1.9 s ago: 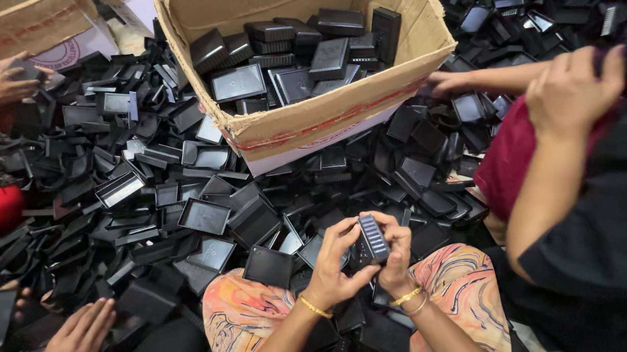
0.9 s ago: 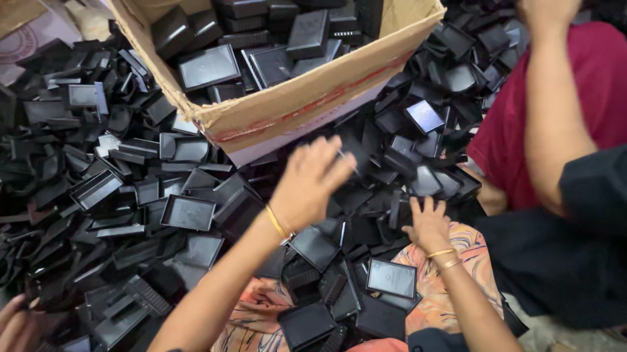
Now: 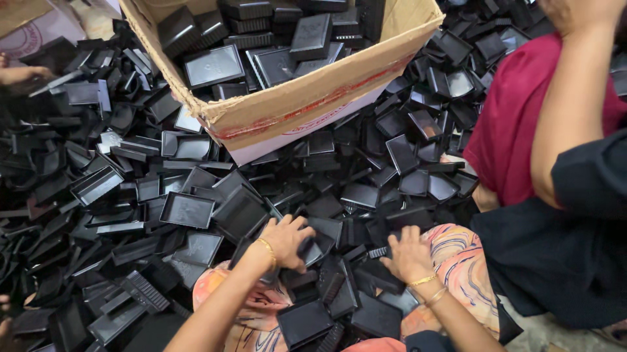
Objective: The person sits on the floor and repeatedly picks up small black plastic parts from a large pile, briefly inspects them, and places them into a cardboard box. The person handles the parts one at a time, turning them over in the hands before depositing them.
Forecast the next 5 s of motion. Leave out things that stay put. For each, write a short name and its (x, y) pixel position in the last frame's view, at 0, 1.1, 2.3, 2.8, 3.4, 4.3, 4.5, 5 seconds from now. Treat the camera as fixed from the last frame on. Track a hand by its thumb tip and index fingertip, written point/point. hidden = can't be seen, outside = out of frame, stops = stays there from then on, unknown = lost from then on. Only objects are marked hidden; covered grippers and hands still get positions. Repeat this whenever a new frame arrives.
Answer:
black plastic case: (312, 249) (385, 226) (361, 219) (326, 192) (258, 40) (210, 16) stops
black plastic case: hidden hidden hidden hidden hidden (372, 222) (364, 240) (365, 246)
left hand: (300, 271)/(311, 237) (386, 255)/(383, 240) (335, 231)/(342, 203) (340, 189)/(339, 173) (249, 94)/(248, 61) (312, 219)/(318, 206) (350, 260)/(367, 231) (370, 268)/(369, 233)
right hand: (380, 261)/(395, 240) (400, 220)/(385, 198) (371, 225)/(375, 205) (367, 215)/(366, 193) (359, 238)/(349, 210) (407, 193)/(383, 189) (407, 196)/(372, 195) (417, 209)/(377, 203)

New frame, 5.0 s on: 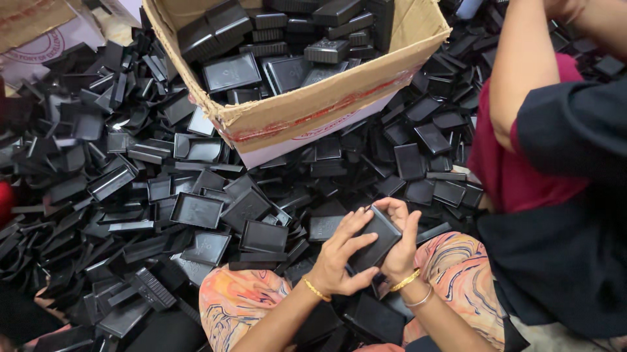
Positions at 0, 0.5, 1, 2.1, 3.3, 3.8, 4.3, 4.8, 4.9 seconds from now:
black plastic case: (373, 240) (388, 230) (217, 7) stops
black plastic case: hidden hidden hidden (379, 202) (366, 175) (384, 36) stops
black plastic case: hidden hidden hidden hidden hidden hidden (352, 214) (367, 209) (362, 210)
left hand: (375, 270)/(374, 235) (371, 259)/(375, 230) (342, 153)/(351, 140) (373, 222)/(359, 194) (342, 189)/(343, 164) (329, 247)/(349, 214) (354, 239)/(343, 198) (360, 245)/(349, 206) (348, 237)/(346, 205)
right hand: (421, 214)/(382, 207) (449, 212)/(403, 218) (378, 238)/(392, 214) (383, 232)/(401, 182) (378, 222)/(385, 197) (356, 255)/(356, 222) (355, 243)/(363, 196) (375, 213)/(374, 191) (372, 219)/(374, 194)

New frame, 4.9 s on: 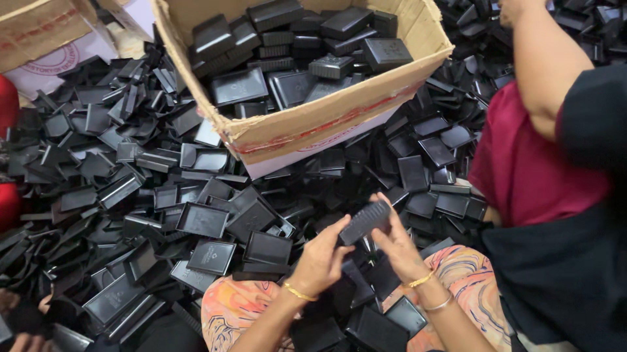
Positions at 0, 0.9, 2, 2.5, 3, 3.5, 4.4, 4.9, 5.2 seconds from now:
black plastic case: hidden hidden (341, 238) (375, 242) (356, 169) (291, 90) stops
black plastic case: hidden hidden hidden hidden hidden (348, 226) (356, 224) (359, 235) (371, 230)
left hand: (350, 249)/(349, 217) (304, 221)/(306, 201) (345, 246)/(332, 220) (371, 284)/(362, 237) (314, 176)/(329, 151) (338, 230)/(338, 219) (356, 256)/(354, 224) (357, 267)/(356, 236) (355, 257)/(351, 226)
right hand: (375, 231)/(377, 206) (385, 312)/(367, 269) (366, 279)/(366, 239) (402, 232)/(389, 212) (367, 241)/(379, 210) (364, 236)/(346, 208) (371, 246)/(378, 196) (371, 259)/(384, 200) (387, 237)/(387, 203)

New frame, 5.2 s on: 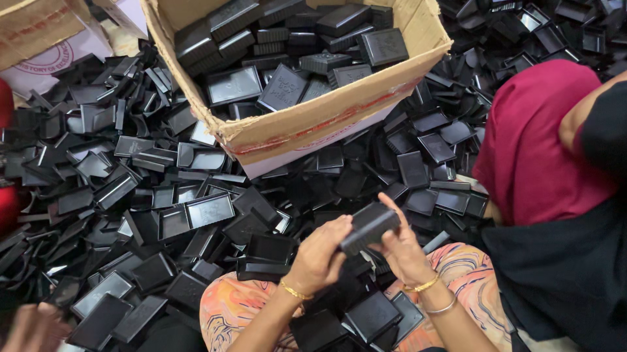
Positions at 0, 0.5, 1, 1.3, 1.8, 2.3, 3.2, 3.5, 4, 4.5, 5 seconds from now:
black plastic case: (368, 228) (258, 32) (271, 105) stops
black plastic case: hidden hidden hidden (388, 204) (426, 210) (283, 61) stops
black plastic case: hidden hidden hidden (347, 184) (345, 193) (288, 219) (361, 239) (308, 229) (318, 233) (361, 250) (380, 241)
left hand: (351, 255)/(347, 224) (286, 105)/(275, 77) (348, 209)/(342, 184) (327, 213)/(337, 182) (350, 212)/(329, 177) (297, 228)/(283, 206) (373, 258)/(352, 226) (321, 239)/(298, 219) (328, 247)/(304, 225) (368, 279)/(359, 241) (364, 271)/(360, 242)
right hand: (384, 235)/(384, 200) (396, 204)/(387, 183) (402, 216)/(382, 188) (388, 225)/(377, 185) (442, 209)/(441, 184) (375, 148)/(375, 135) (394, 227)/(373, 212) (368, 207)/(360, 196) (411, 220)/(416, 206) (382, 271)/(392, 201) (396, 234)/(394, 206)

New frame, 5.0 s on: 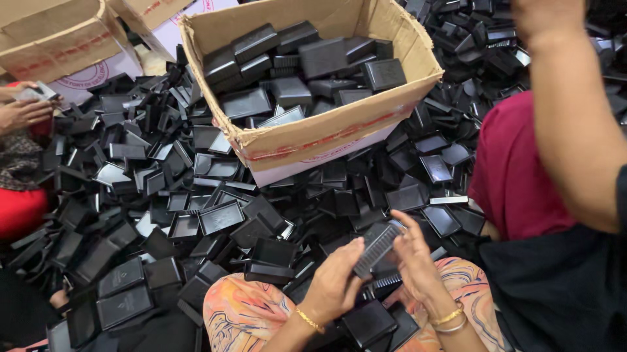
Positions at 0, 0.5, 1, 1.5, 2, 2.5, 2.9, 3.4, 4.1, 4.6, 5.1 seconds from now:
black plastic case: (377, 248) (292, 60) hidden hidden hidden hidden hidden hidden hidden hidden hidden
left hand: (361, 275)/(358, 245) (293, 127)/(266, 85) outside (189, 290)/(164, 267) (227, 198)/(215, 160) (228, 351)/(218, 344) outside outside (248, 188)/(203, 206) (239, 310)/(225, 288) (130, 298)/(124, 276)
right hand: (394, 244)/(393, 218) (379, 255)/(388, 220) (346, 343)/(326, 331) (373, 321)/(361, 319) (385, 214)/(369, 194) (343, 337)/(320, 325) (360, 341)/(338, 334) (347, 242)/(339, 214) (305, 300)/(273, 292) (341, 212)/(325, 189) (358, 306)/(337, 296)

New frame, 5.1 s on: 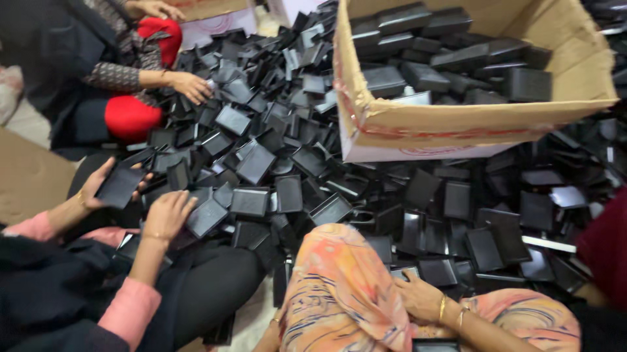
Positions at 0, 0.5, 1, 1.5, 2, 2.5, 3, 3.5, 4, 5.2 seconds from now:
black plastic case: hidden hidden (455, 247) (408, 258) (419, 258) (409, 26) (404, 64) stops
black plastic case: hidden hidden hidden hidden hidden hidden (432, 269) (531, 286) (523, 292) (475, 260)
left hand: (210, 224)/(211, 203) (144, 175)/(177, 166) (122, 164)/(165, 169) (398, 281)/(406, 245) (405, 268)/(413, 239) (434, 139)/(444, 120) (399, 222)/(398, 200) (422, 280)/(426, 262) (411, 282)/(424, 265) (455, 277)/(464, 243)
right hand: (405, 315)/(385, 296) (435, 254)/(447, 215) (458, 230)/(466, 214) (445, 258)/(431, 226) (443, 258)/(446, 229) (413, 252)/(429, 230) (426, 289)/(441, 281) (524, 298)/(560, 285) (517, 308)/(554, 287) (494, 270)/(501, 250)

